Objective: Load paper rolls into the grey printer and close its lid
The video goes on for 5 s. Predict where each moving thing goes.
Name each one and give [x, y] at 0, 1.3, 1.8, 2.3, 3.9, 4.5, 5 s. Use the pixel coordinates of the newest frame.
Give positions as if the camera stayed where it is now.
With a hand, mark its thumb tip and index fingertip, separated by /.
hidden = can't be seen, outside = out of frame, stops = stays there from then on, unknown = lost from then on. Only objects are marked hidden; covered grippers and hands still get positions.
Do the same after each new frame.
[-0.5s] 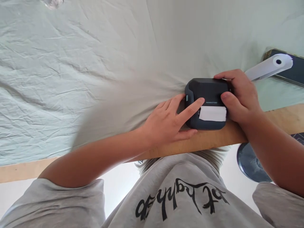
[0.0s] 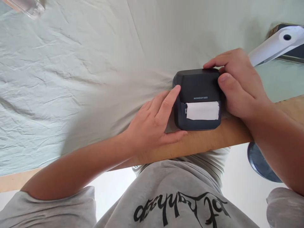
grey label printer with hinged lid: [198, 99] [196, 97] [196, 92] [196, 93] [196, 92] [196, 91] [194, 93]
thin paper roll with wide black core: [202, 111] [202, 111] [197, 92] [265, 44] hidden [234, 56] [234, 56]
white paper roll with narrow core: [275, 46] [275, 46] [275, 46] [275, 46] [211, 72] [200, 93] [198, 112]
left hand: [185, 131]/[183, 88] [182, 125]/[173, 88] [184, 127]/[174, 88] [185, 130]/[173, 90] [187, 130]/[174, 89] [185, 133]/[178, 84] [177, 128]/[187, 120]
right hand: [221, 76]/[198, 69] [224, 55]/[227, 46] [196, 90]/[193, 78] [214, 62]/[228, 61] [210, 77]/[185, 66] [204, 87]/[198, 99] [201, 91]/[203, 92]

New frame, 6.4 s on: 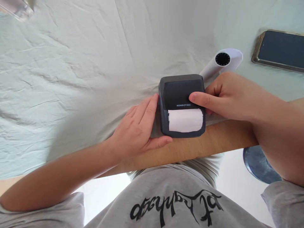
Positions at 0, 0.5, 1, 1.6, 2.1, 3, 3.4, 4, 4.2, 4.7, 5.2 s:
grey label printer with hinged lid: [182, 106] [183, 106] [182, 105] [183, 99] [180, 97] [184, 98] stops
thin paper roll with wide black core: [218, 65] [218, 65] [218, 65] [218, 65] [218, 65] [218, 65] [217, 70] [219, 86] [195, 90] [187, 84] [184, 101]
white paper roll with narrow core: [185, 120] [185, 120] [185, 120] [185, 120] [185, 95] [273, 74] stops
left hand: [172, 145]/[164, 93] [172, 143]/[165, 97] [173, 140]/[162, 94] [174, 140]/[163, 92] [174, 139]/[162, 92] [174, 138]/[162, 93] [174, 139]/[163, 93] [175, 141]/[163, 91] [176, 141]/[163, 92] [175, 140]/[163, 91] [173, 136]/[181, 110]
right hand: [173, 99]/[217, 105] [176, 102]/[208, 109] [180, 111]/[208, 106] [182, 88]/[194, 86] [184, 92]/[191, 77] unknown

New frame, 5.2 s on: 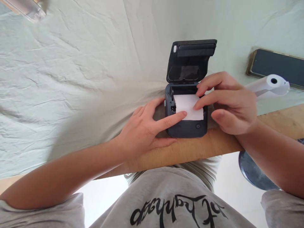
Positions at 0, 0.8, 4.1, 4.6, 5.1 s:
grey label printer with hinged lid: [186, 102] [187, 109] [189, 102] stops
thin paper roll with wide black core: [188, 105] [222, 91] stops
left hand: [176, 138]/[185, 114] [174, 139]/[183, 114] [180, 143]/[168, 97] stops
right hand: [209, 110]/[191, 108] [191, 100]/[184, 83] unknown

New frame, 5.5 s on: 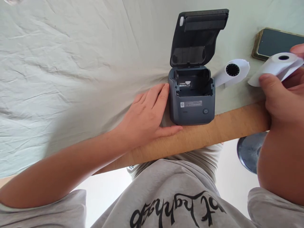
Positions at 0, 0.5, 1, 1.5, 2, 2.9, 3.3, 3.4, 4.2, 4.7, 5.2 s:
grey label printer with hinged lid: [192, 87] [191, 88] [192, 90] [190, 88] [187, 88] [188, 95] [187, 95] [188, 95] [189, 96] [191, 96] [193, 95]
white paper roll with narrow core: [274, 68] [214, 74] [200, 75] [193, 93] [194, 105] stops
left hand: [181, 129]/[169, 86] [183, 131]/[170, 85] [182, 131]/[170, 85] [179, 128]/[180, 89] [172, 122]/[180, 105] [173, 123]/[181, 92] [170, 122]/[180, 93] [171, 123]/[180, 90] [175, 125]/[168, 86] [176, 124]/[169, 87] [176, 123]/[171, 89]
right hand: [233, 84]/[275, 56] [211, 79]/[205, 66] [200, 78]/[197, 74] [195, 107]/[196, 108] [207, 51]/[210, 3] [209, 99]/[191, 84] [202, 106]/[195, 80] [204, 105]/[200, 85] [201, 98]/[213, 104] [199, 93]/[219, 95] [198, 95]/[218, 95]

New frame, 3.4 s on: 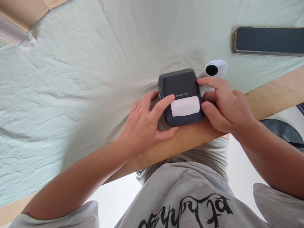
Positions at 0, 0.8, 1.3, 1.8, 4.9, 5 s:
grey label printer with hinged lid: [181, 97] [182, 98] [183, 97] [185, 96] [181, 91] [180, 90]
thin paper roll with wide black core: [212, 72] [212, 72] [212, 72] [212, 72] [211, 70] [196, 75]
left hand: [170, 125]/[171, 94] [173, 126]/[161, 92] [175, 125]/[162, 93] [175, 125]/[165, 94] [172, 126]/[160, 92] [172, 126]/[160, 92]
right hand: [197, 103]/[190, 85] [192, 98]/[207, 102] [189, 94]/[208, 93] [188, 96]/[208, 93] [198, 81]/[195, 67] [194, 81]/[181, 73]

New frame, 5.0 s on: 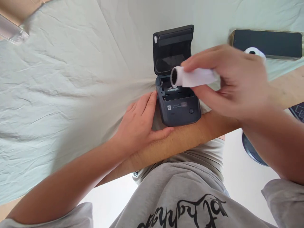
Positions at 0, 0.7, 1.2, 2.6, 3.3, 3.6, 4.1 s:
thin paper roll with wide black core: [193, 77] [179, 93] [186, 107] stops
left hand: [169, 127]/[157, 92] [173, 129]/[164, 91] [168, 126]/[175, 110] [170, 129]/[172, 100] [167, 129]/[172, 100] [173, 130]/[159, 91] [173, 133]/[160, 92]
right hand: [190, 82]/[178, 75] [182, 99]/[177, 100] [194, 69]/[190, 37] [187, 74]/[218, 81] [183, 78]/[214, 82] [182, 77]/[213, 83] [177, 73]/[205, 83]

